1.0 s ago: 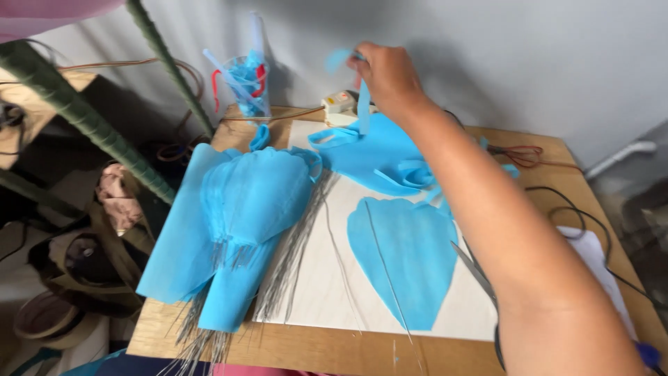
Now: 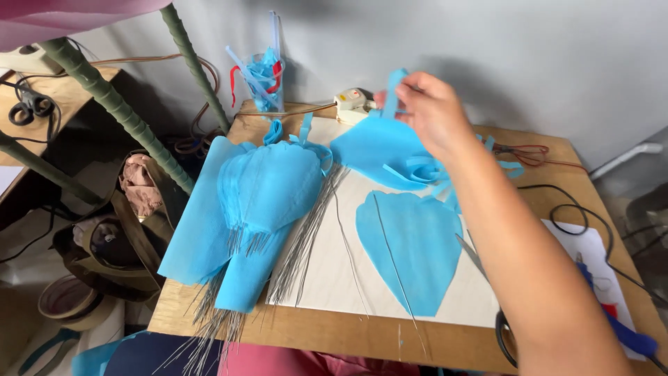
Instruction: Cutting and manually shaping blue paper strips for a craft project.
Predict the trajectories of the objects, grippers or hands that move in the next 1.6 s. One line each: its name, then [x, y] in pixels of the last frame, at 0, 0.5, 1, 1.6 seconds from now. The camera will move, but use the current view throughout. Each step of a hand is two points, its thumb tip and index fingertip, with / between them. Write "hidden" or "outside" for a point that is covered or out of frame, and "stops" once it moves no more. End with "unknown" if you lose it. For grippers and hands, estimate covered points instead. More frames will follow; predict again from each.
long blue paper strip: [394, 92] outside outside outside
right hand: [392, 86]/[394, 85] outside outside outside

